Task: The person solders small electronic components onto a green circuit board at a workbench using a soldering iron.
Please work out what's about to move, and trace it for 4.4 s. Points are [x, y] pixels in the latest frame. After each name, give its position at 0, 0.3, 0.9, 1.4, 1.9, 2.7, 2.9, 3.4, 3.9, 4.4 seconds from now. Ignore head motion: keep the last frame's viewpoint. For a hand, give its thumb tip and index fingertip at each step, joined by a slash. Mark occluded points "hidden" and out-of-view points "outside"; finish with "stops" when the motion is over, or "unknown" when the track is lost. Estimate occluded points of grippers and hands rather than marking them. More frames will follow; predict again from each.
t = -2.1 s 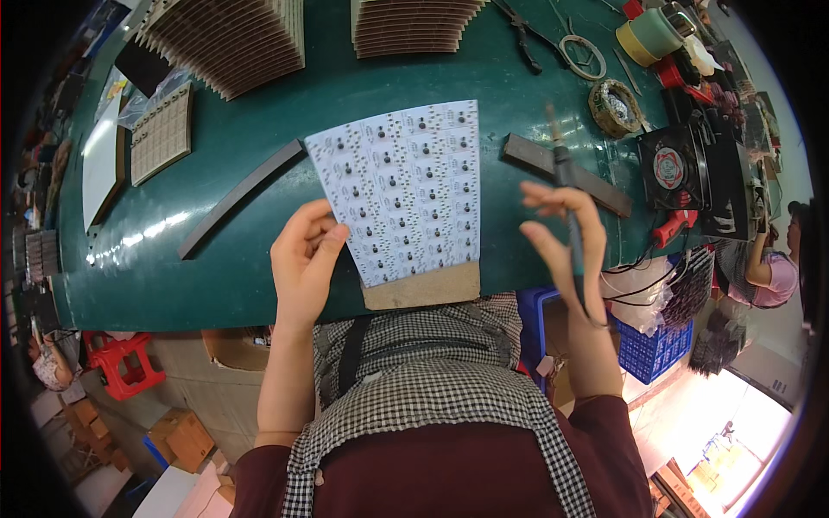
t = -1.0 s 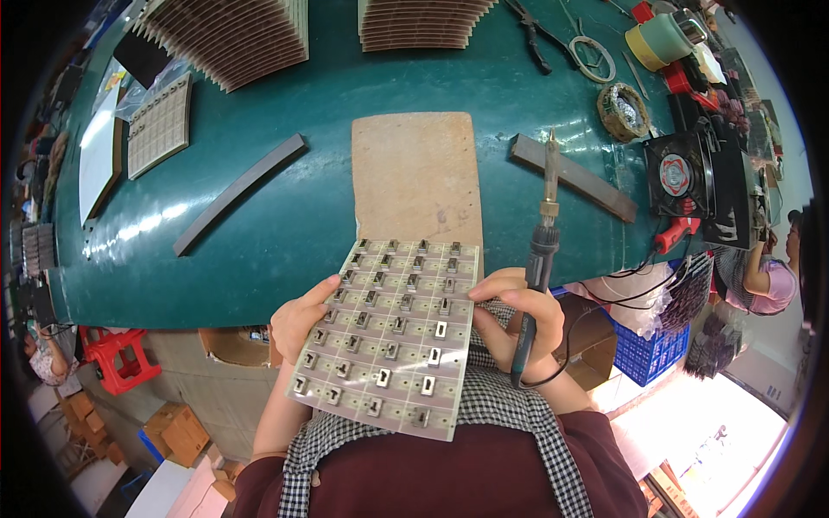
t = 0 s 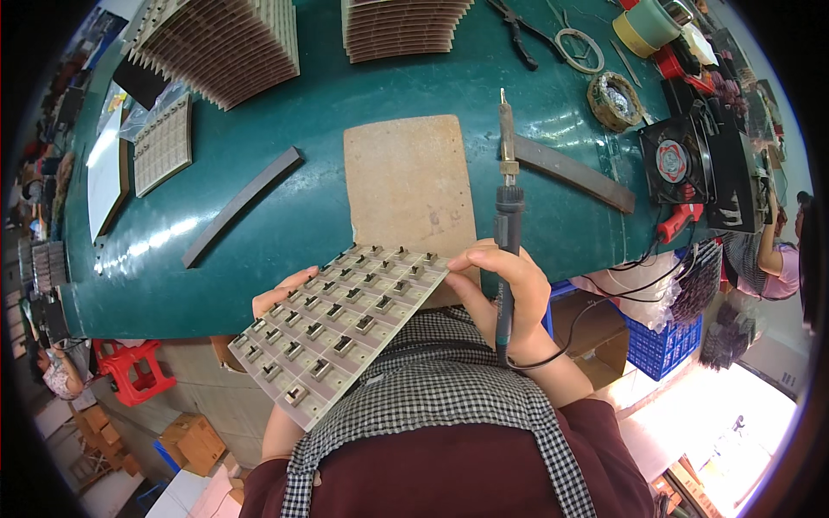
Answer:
white-backed circuit board panel: [347, 321] [343, 317] [330, 294] [342, 207] [331, 205] [346, 217] stops
soldering iron: [509, 218] [510, 216] [496, 226] [510, 240] [538, 227] [495, 344] [493, 342] [494, 341] [493, 340] [497, 348]
left hand: [291, 308]/[289, 295] [295, 309]/[292, 293] [288, 288]/[279, 274] [426, 311]/[419, 263] [402, 270]/[394, 256] [405, 279]/[392, 269] stops
right hand: [447, 276]/[469, 251] [451, 272]/[468, 249] [452, 281]/[457, 280] [460, 285]/[495, 268] [478, 282]/[506, 253] [512, 367]/[513, 346] [509, 361]/[511, 342] [512, 362]/[511, 341] [510, 361]/[513, 339] [513, 369]/[512, 351]

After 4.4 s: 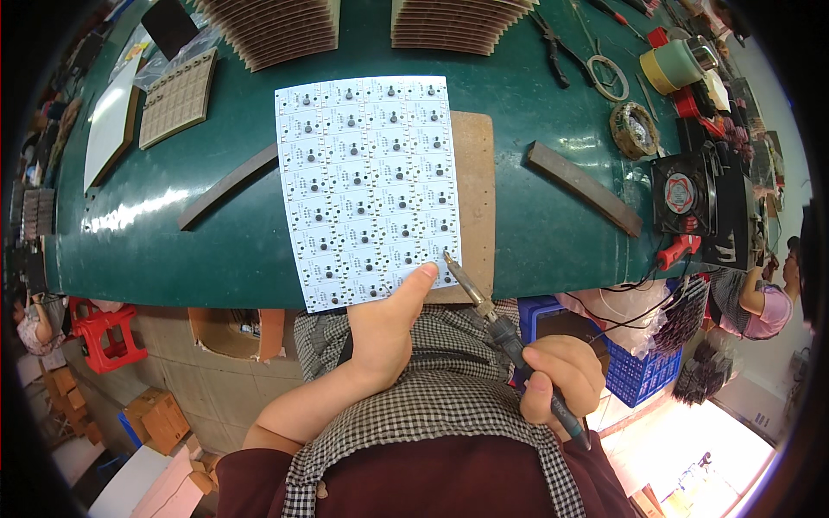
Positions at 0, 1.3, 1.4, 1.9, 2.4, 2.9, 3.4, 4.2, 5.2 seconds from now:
white-backed circuit board panel: [369, 196] [393, 195] [397, 197] [411, 197] [393, 195] [391, 195] [387, 195] [376, 168] [386, 198]
soldering iron: [513, 347] [536, 341] [538, 340] [535, 346] [535, 350] [529, 346] [530, 351] [582, 328] [598, 270]
left hand: [427, 267]/[413, 258] [416, 260]/[423, 246] [422, 264]/[427, 252] [442, 273]/[441, 266] [439, 274]/[430, 251] [441, 281]/[430, 249] [437, 277]/[427, 246] [325, 277]/[357, 265] [409, 320]/[400, 245]

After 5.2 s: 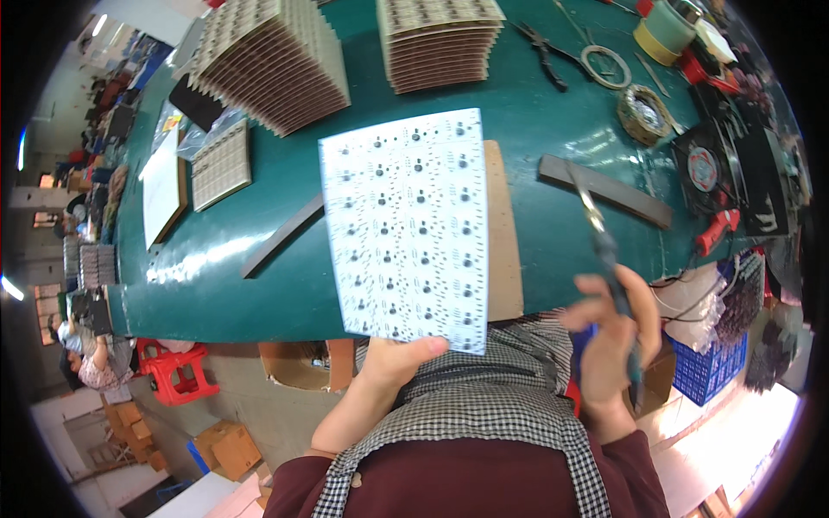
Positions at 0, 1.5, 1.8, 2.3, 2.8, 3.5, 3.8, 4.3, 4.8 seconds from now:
white-backed circuit board panel: [408, 236] [375, 232] [375, 233] [377, 233] [378, 233] [381, 232] [381, 234] [399, 214] [351, 236]
soldering iron: [613, 272] [529, 352] [528, 352] [524, 347] [524, 354] [522, 349] [535, 350] [635, 303] [637, 279]
left hand: [438, 340]/[428, 275] [433, 295]/[402, 270] [433, 296]/[402, 271] [433, 296]/[399, 265] [433, 295]/[398, 264] [437, 298]/[399, 262] [434, 291]/[414, 278] [371, 306]/[401, 264] [337, 312]/[357, 271]
right hand: [632, 320]/[618, 261] [539, 390]/[548, 361] [539, 384]/[544, 361] [535, 382]/[541, 355] [535, 381]/[536, 360] [529, 383]/[533, 362] [540, 382]/[550, 363] [623, 407]/[644, 335] [627, 370]/[643, 308]

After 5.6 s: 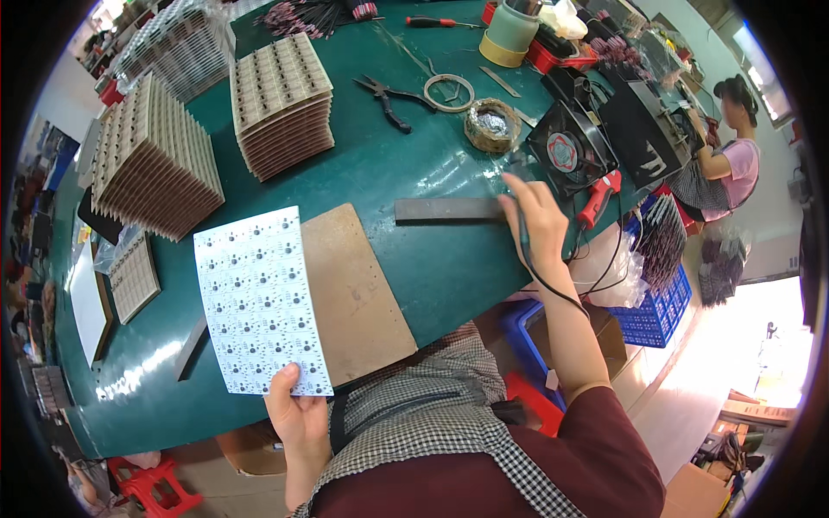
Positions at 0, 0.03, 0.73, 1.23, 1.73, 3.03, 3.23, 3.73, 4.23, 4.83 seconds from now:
white-backed circuit board panel: [262, 307] [264, 309] [269, 319] [272, 312] [252, 318] [259, 315] [262, 314] [260, 311] [242, 310] [245, 311]
soldering iron: [519, 207] [513, 190] [399, 280] [395, 285] [429, 358] [394, 372] [396, 372] [407, 372] [439, 348] [429, 345]
left hand: [287, 365]/[277, 338] [292, 366]/[279, 335] [339, 371]/[320, 339] [341, 370]/[338, 335] [312, 348]/[297, 328] [319, 352]/[312, 335] [319, 351]/[315, 335] [306, 354]/[301, 332] [249, 378]/[246, 324] [247, 367]/[249, 315]
right hand: [510, 199]/[518, 173] [504, 201]/[511, 174] [383, 337]/[380, 308] [358, 342]/[377, 325] [469, 448]/[447, 375] [416, 395]/[402, 377] [416, 394]/[402, 376] [419, 398]/[412, 377] [466, 395]/[465, 355] [444, 388]/[447, 358]

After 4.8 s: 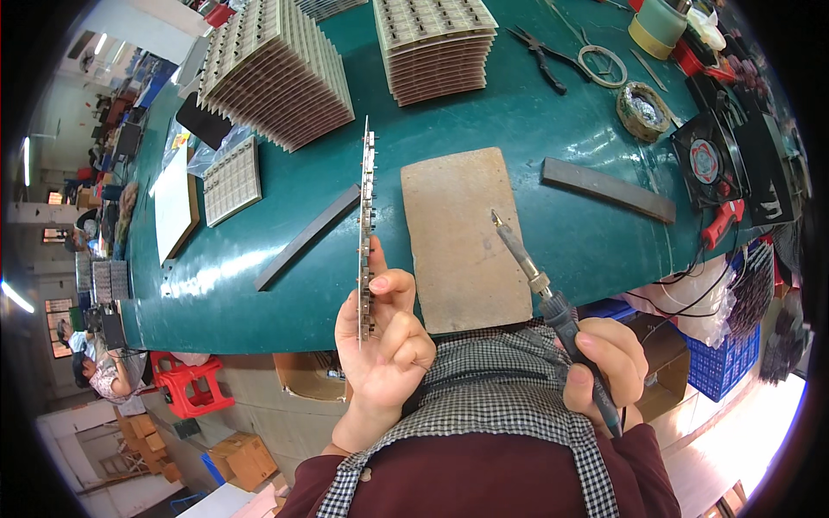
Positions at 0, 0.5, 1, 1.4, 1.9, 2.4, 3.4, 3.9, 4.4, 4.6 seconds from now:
white-backed circuit board panel: [367, 233] [356, 241] [363, 242] [359, 243] [360, 240] [364, 237] [372, 223] [338, 235] [347, 233] [347, 233]
soldering iron: [561, 317] [530, 343] [516, 344] [508, 346] [511, 345] [507, 339] [574, 317] [569, 305] [563, 301] [561, 300]
left hand: [352, 292]/[370, 238] [419, 303]/[397, 272] [424, 303]/[397, 275] [418, 302]/[394, 275] [425, 296]/[388, 262] [430, 292]/[380, 258] [369, 315]/[385, 265] [340, 308]/[346, 261] [341, 298]/[350, 254] [343, 299]/[351, 254]
right hand: [558, 367]/[577, 336] [541, 382]/[548, 356] [526, 380]/[530, 357] [522, 380]/[526, 357] [524, 379]/[527, 358] [518, 366]/[519, 344] [564, 402]/[593, 339] [571, 381]/[589, 324] [556, 375]/[578, 322] [558, 372]/[579, 318]

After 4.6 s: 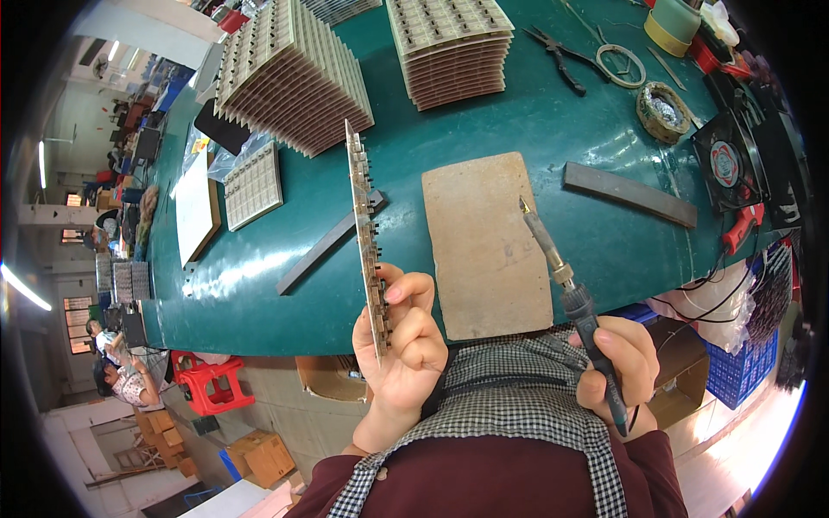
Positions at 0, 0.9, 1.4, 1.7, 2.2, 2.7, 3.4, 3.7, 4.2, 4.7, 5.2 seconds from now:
white-backed circuit board panel: [367, 242] [370, 245] [413, 251] [423, 251] [559, 340] [547, 346] [548, 346] [539, 348] [529, 376] [500, 359] [443, 342]
soldering iron: [580, 311] [584, 312] [644, 288] [648, 282] [672, 233] [668, 241] [654, 242] [689, 245] [645, 230] [598, 234] [532, 234]
left hand: [363, 308]/[370, 264] [367, 313]/[380, 265] [442, 339]/[413, 282] [454, 338]/[428, 287] [481, 335]/[492, 314] [467, 350]/[477, 331] [462, 347]/[463, 315] [469, 337]/[465, 316] [472, 347]/[473, 331] [487, 334]/[505, 318] [480, 294]/[527, 300]
right hand: [575, 384]/[598, 329] [582, 381]/[602, 327] [630, 400]/[657, 307] [635, 377]/[641, 305] [598, 300]/[646, 256] [625, 310]/[637, 280] [620, 291]/[633, 267] [624, 306]/[648, 282] [630, 340]/[620, 297] [581, 316]/[595, 279] [489, 270]/[487, 238]

